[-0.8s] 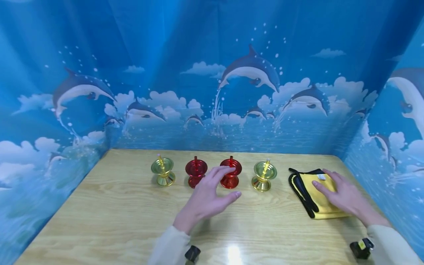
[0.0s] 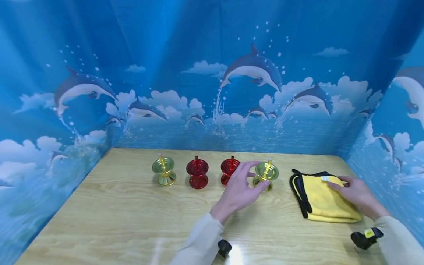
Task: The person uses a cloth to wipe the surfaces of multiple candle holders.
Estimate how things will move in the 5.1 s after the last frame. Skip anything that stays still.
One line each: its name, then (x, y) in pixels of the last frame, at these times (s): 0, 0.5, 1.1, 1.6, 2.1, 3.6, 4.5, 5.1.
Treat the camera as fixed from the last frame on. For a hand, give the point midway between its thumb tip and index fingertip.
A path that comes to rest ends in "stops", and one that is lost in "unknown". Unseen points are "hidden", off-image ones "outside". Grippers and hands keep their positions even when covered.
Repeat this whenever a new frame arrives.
gold candle holder: (266, 175) (266, 175) (266, 175) (267, 178) (267, 180) (260, 181) (254, 186) (253, 186)
yellow and black cloth: (324, 197) (324, 195) (324, 194) (324, 194) (323, 187) (297, 194) (286, 197) (278, 198)
left hand: (265, 172) (267, 170) (266, 171) (270, 175) (272, 177) (267, 182) (262, 187) (261, 188)
right hand: (335, 178) (336, 175) (336, 173) (334, 174) (335, 167) (297, 171) (279, 176) (276, 182)

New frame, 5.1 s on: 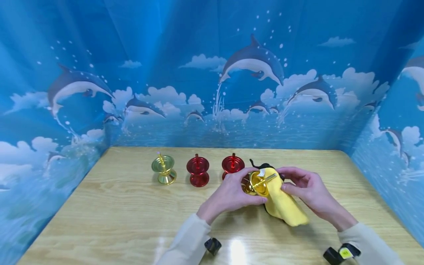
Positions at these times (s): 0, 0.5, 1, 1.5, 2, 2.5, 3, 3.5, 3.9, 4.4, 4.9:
yellow and black cloth: (281, 197) (277, 202) (276, 203) (277, 206) (275, 205) (276, 207) stops
left hand: (264, 185) (264, 184) (262, 184) (255, 190) (252, 190) (258, 191) (260, 193) (259, 194) (256, 193) (252, 192) (252, 192)
right hand: (278, 179) (272, 180) (274, 181) (274, 186) (272, 183) (268, 187) (268, 189) (269, 189) (272, 187) stops

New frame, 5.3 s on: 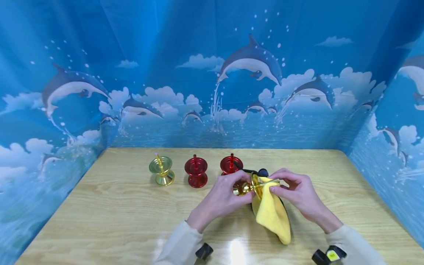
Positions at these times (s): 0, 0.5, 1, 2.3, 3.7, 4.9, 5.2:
gold candle holder: (250, 188) (250, 187) (249, 184) (243, 182) (239, 186) stops
yellow and black cloth: (271, 208) (271, 208) (269, 206) (266, 212) (264, 216) (264, 217) (257, 218)
left hand: (252, 191) (253, 190) (251, 188) (244, 186) (242, 188) stops
right hand: (269, 184) (265, 184) (262, 181) (258, 188) (255, 196) (253, 195) (249, 189)

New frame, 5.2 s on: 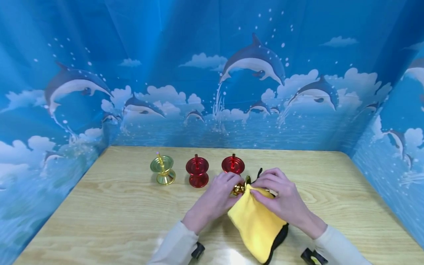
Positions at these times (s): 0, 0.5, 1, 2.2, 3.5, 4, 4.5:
yellow and black cloth: (258, 219) (258, 221) (258, 222) (266, 219) stops
left hand: (245, 190) (244, 189) (241, 190) (245, 198) (247, 200) (248, 195) (247, 188)

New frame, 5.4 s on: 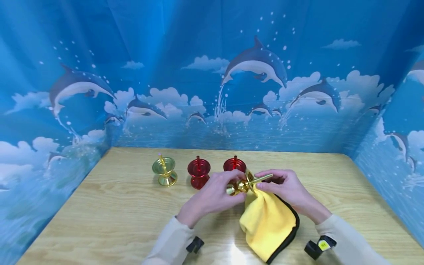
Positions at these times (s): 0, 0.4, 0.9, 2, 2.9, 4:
gold candle holder: (245, 185) (248, 183) (254, 178) (247, 178) (243, 175) (247, 171)
left hand: (246, 188) (246, 184) (242, 183) (238, 180) (237, 180) (241, 176)
right hand: (256, 180) (260, 178) (267, 173) (269, 180) (259, 187) (254, 180)

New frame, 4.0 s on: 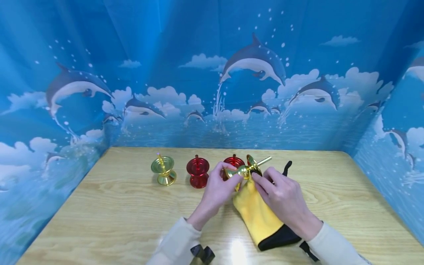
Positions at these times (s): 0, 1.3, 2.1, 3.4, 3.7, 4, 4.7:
gold candle holder: (246, 170) (248, 165) (247, 166) (251, 187) (254, 192) stops
left hand: (240, 174) (243, 170) (243, 168) (247, 180) (246, 179) (246, 176) (245, 181)
right hand: (253, 179) (258, 173) (260, 176) (264, 174) (262, 177) (264, 179) (267, 181)

